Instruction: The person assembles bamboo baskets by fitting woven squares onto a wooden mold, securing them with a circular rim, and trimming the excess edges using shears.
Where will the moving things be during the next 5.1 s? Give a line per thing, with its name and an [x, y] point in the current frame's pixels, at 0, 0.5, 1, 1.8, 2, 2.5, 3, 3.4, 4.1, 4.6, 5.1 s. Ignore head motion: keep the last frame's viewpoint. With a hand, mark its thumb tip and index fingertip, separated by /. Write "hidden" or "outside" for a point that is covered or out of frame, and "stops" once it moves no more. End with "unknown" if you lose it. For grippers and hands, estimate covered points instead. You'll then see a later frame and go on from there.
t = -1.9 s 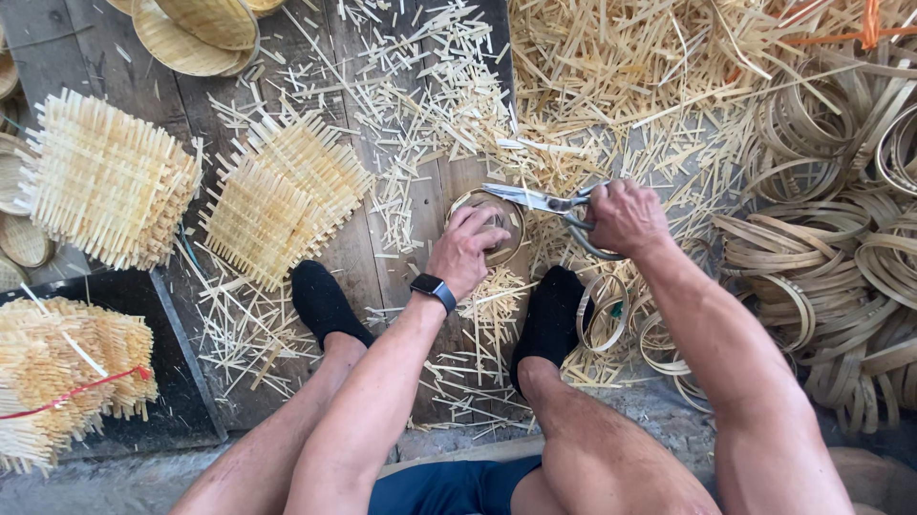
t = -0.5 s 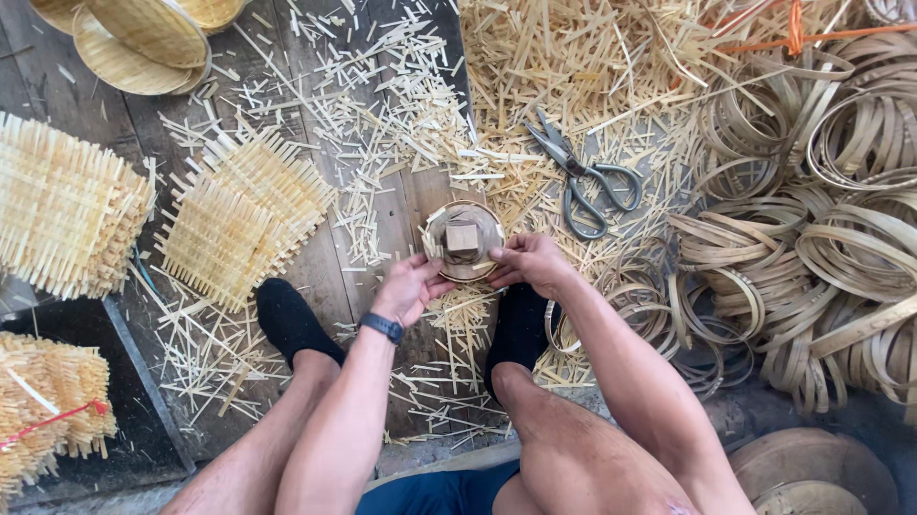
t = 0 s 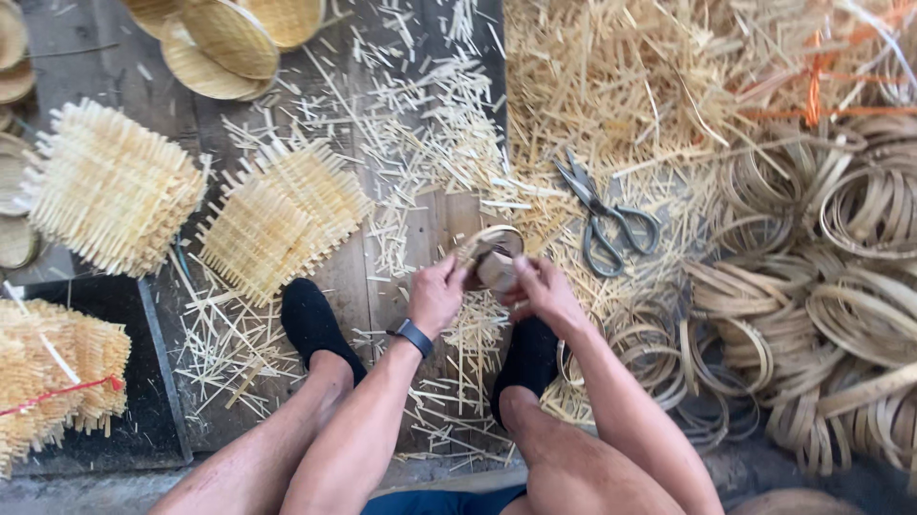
round wooden mold: [496, 267] [493, 275] [524, 259] [464, 261] [467, 256] [470, 251] hidden hidden hidden hidden hidden
small round bamboo basket: [484, 252] [465, 270] outside [235, 38] stops
woven bamboo piece: [259, 239] [259, 239] [259, 239] [259, 239] [260, 234] [251, 200] [457, 241] [474, 253] [470, 250] [481, 249] [481, 249]
left hand: [463, 270]/[463, 252] [450, 229]/[459, 241] [199, 46]/[242, 61] [309, 239]/[262, 219] [255, 262]/[224, 288] [208, 226]/[196, 215] [398, 251]/[396, 244] [435, 263]/[427, 251] [438, 259]/[422, 237] [380, 243]/[367, 231] [393, 239]/[384, 227]
right hand: [516, 263]/[516, 270] [499, 283]/[502, 286] [542, 266]/[534, 274] [491, 260]/[484, 261] [501, 263]/[498, 276] [520, 255]/[512, 261] [527, 246]/[509, 239] [500, 258]/[505, 240] [505, 252]/[518, 236] [661, 153]/[661, 119] [745, 149]/[753, 145]

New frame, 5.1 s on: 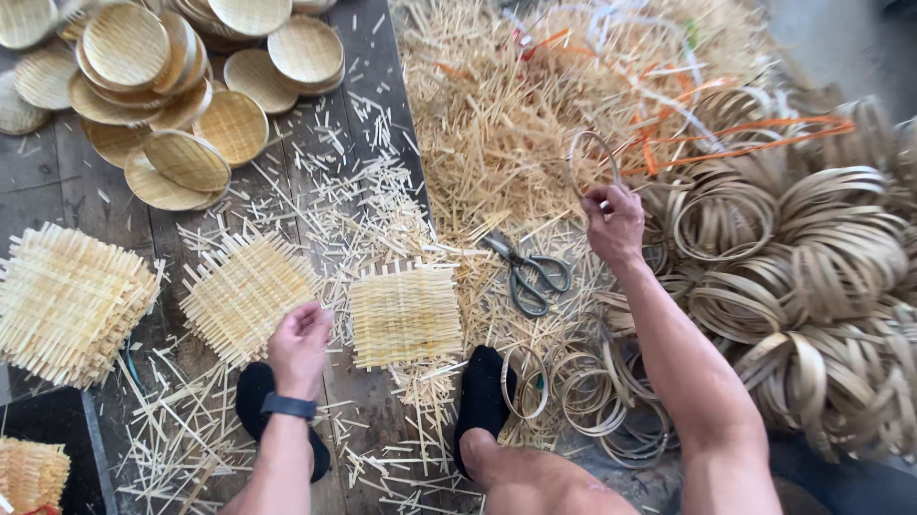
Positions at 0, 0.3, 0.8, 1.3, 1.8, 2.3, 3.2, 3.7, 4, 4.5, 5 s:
circular bamboo rim: [593, 167] [528, 234] [533, 301] [486, 361] [473, 415] [395, 325] [421, 308] [413, 302] stops
left hand: [329, 313]/[320, 305] [457, 246]/[472, 239] [479, 279]/[500, 270] [456, 316]/[462, 313] [382, 289]/[418, 356] [328, 283]/[352, 305] [374, 276]/[379, 294] [381, 306]/[375, 304] [384, 302]/[375, 296] [384, 303]/[376, 297] [379, 295]/[374, 286]
right hand: [585, 202]/[589, 198] [529, 301]/[530, 294] [538, 349]/[540, 351] [491, 334]/[484, 311] [427, 351]/[429, 341] [466, 273]/[444, 287] [458, 277]/[450, 291] [441, 297]/[446, 286] [446, 290]/[448, 283] [449, 288]/[454, 281] [446, 295]/[450, 283]

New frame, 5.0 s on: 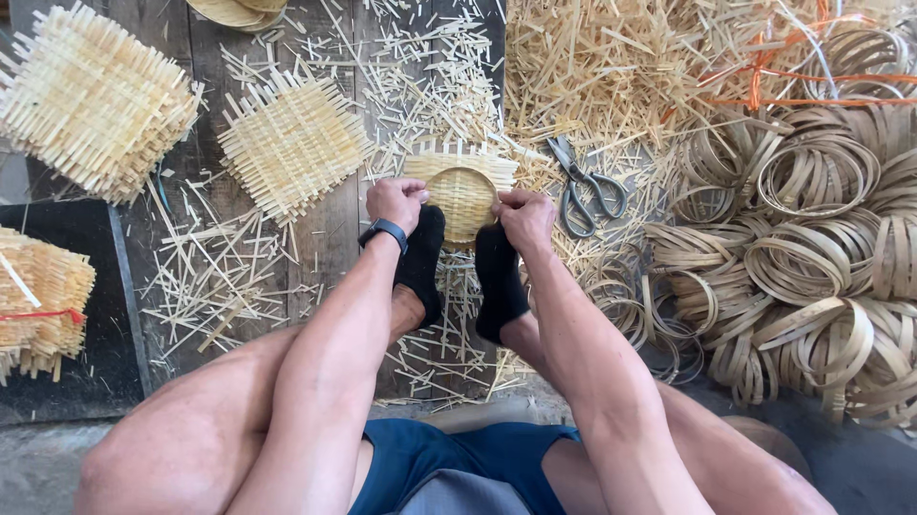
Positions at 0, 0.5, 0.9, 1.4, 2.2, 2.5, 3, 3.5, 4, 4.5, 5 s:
metal shears: [580, 180] [580, 180] [580, 180] [580, 180] [580, 180] [571, 195] [564, 230] [538, 208] [535, 204] [534, 201] [528, 200]
round wooden mold: hidden hidden hidden hidden [457, 206] [466, 207] [474, 194] stops
left hand: [424, 194]/[420, 184] [475, 178]/[477, 166] [474, 171]/[469, 172] [473, 173]/[467, 178] [450, 246]/[454, 246] [484, 218]/[464, 180] [476, 214]/[485, 172] [476, 214]/[477, 174] [487, 212]/[492, 174] [488, 216]/[481, 179] [462, 211]/[489, 185]
right hand: [496, 206]/[501, 195] [456, 234]/[454, 258] [456, 241]/[448, 266] [493, 184]/[497, 197] [614, 225]/[617, 220] [586, 230]/[604, 202] [561, 238]/[583, 232] [557, 217]/[576, 205] [548, 218]/[574, 200] [549, 212]/[575, 194] [557, 211]/[571, 196]

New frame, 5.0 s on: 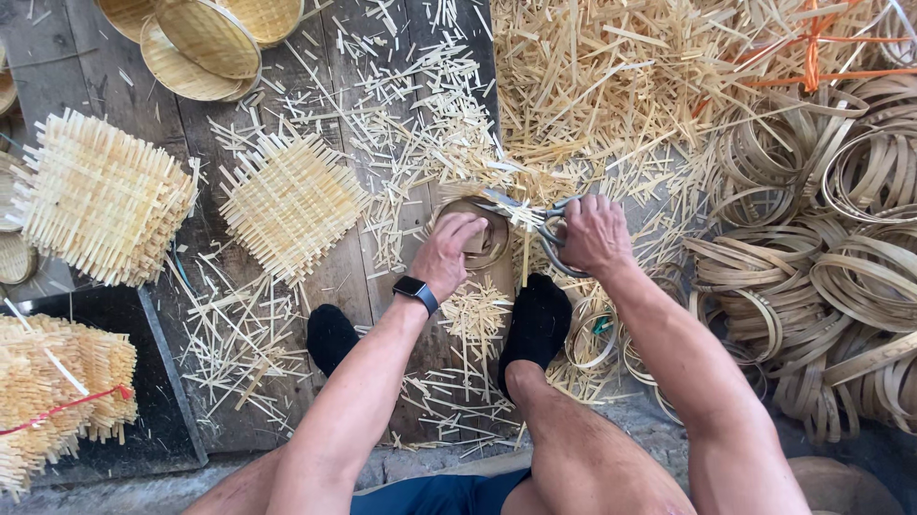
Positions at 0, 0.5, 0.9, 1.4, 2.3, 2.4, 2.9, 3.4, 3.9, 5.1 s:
metal shears: [537, 219] [541, 222] [536, 220] [534, 220] [542, 223] [552, 217] [574, 206] [535, 230] [584, 184] [588, 190]
round wooden mold: [474, 233] [471, 229] [472, 234] [470, 231] [470, 233] [470, 234] [471, 235] [476, 244] [478, 245] [486, 247]
woven bamboo piece: [474, 233] [471, 229] [472, 231] [470, 231] [470, 233] [470, 234] [471, 235] [476, 244] [478, 245] [486, 249]
circular bamboo rim: [474, 233] [471, 229] [472, 234] [470, 231] [470, 233] [470, 234] [471, 235] [476, 244] [478, 245] [486, 249]
left hand: [457, 248]/[483, 219] [477, 249]/[486, 220] [478, 252]/[472, 215] [478, 253]/[482, 221] [463, 258]/[485, 219] [476, 260]/[485, 221] [471, 262]/[499, 234] [473, 268]/[490, 231] [461, 213]/[450, 197] [456, 261]/[452, 258]
right hand: [567, 233]/[583, 215] [574, 228]/[586, 217] [557, 235]/[577, 214] [562, 237]/[580, 220] [571, 229]/[590, 225] [570, 231]/[595, 225] [583, 229]/[613, 224] [550, 248]/[581, 226] [575, 233]/[599, 201] [514, 252]/[518, 257]

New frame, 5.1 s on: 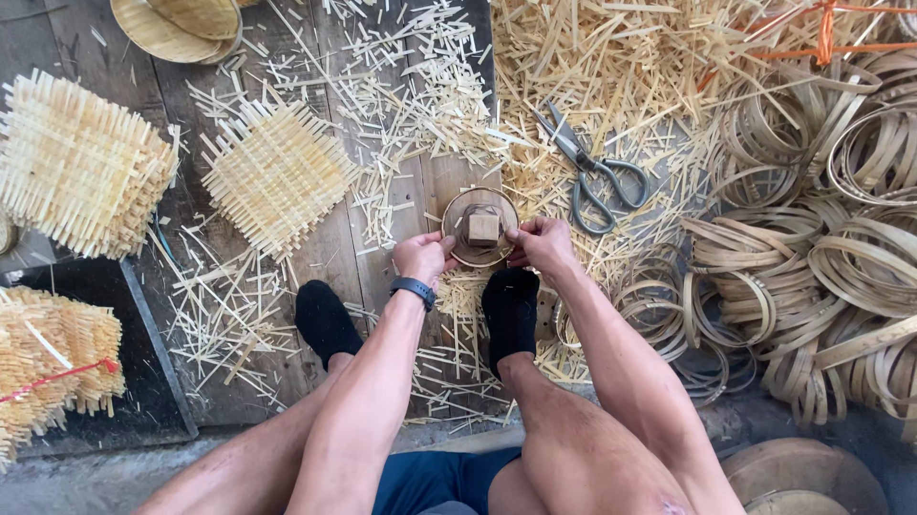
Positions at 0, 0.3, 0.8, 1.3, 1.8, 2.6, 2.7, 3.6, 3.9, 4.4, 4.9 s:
round wooden mold: [480, 226] [479, 226] [481, 236] [495, 227] [450, 229] [447, 220] [446, 218] hidden hidden hidden hidden
woven bamboo piece: [480, 227] [473, 225] [469, 229] outside outside stops
circular bamboo rim: [480, 227] [473, 225] [469, 229] outside outside stops
woven bamboo square: [279, 176] [279, 176] [279, 176] [279, 176] [279, 176] [201, 134] [201, 127] [442, 215] stops
circular bamboo rim: [591, 312] [591, 312] [591, 312] [591, 312] [591, 312] [591, 312] [591, 312] [591, 312] [591, 312] [591, 312] [588, 221]
left hand: [449, 240]/[445, 236] [449, 234]/[446, 218] [470, 210]/[468, 199] [174, 63]/[237, 41] [432, 210]/[423, 199] [205, 164]/[206, 157] [218, 160]/[217, 155] [416, 229]/[406, 216] [413, 227]/[398, 209] [370, 216]/[346, 206] [569, 245]/[578, 215]
right hand: [509, 231]/[513, 237] [507, 223]/[517, 227] [480, 243]/[494, 234] [524, 221]/[507, 220] [478, 218]/[469, 218] [490, 212]/[485, 217] [496, 205]/[492, 204] [486, 221]/[492, 215] [488, 218]/[498, 213] [575, 339]/[591, 326] [559, 295]/[564, 280]

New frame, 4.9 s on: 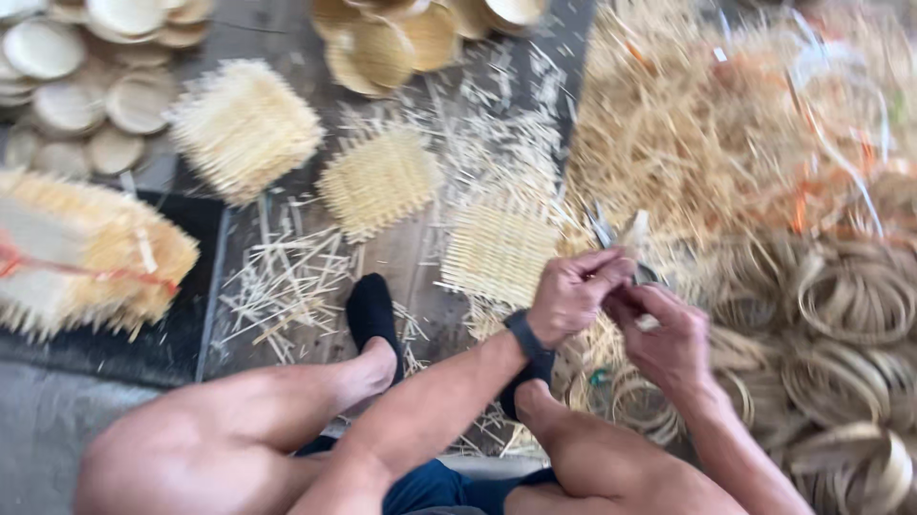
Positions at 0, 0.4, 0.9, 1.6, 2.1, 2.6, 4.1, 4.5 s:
circular bamboo rim: [630, 272] [619, 333] [589, 352] [575, 315] [555, 275] [539, 279] [513, 250] [509, 256]
left hand: [624, 272]/[631, 257] [590, 262]/[596, 299] [552, 232]/[548, 303] [534, 199]/[551, 262] [531, 221]/[532, 248] [525, 226]/[507, 244] [487, 236]/[482, 227] [483, 245]/[479, 238]
right hand: [613, 302]/[619, 292] [611, 306]/[609, 286] [565, 324]/[546, 303] [549, 271]/[541, 252] [602, 238]/[586, 259] [577, 239]/[585, 278] [549, 247]/[555, 242] [545, 257]/[553, 252]

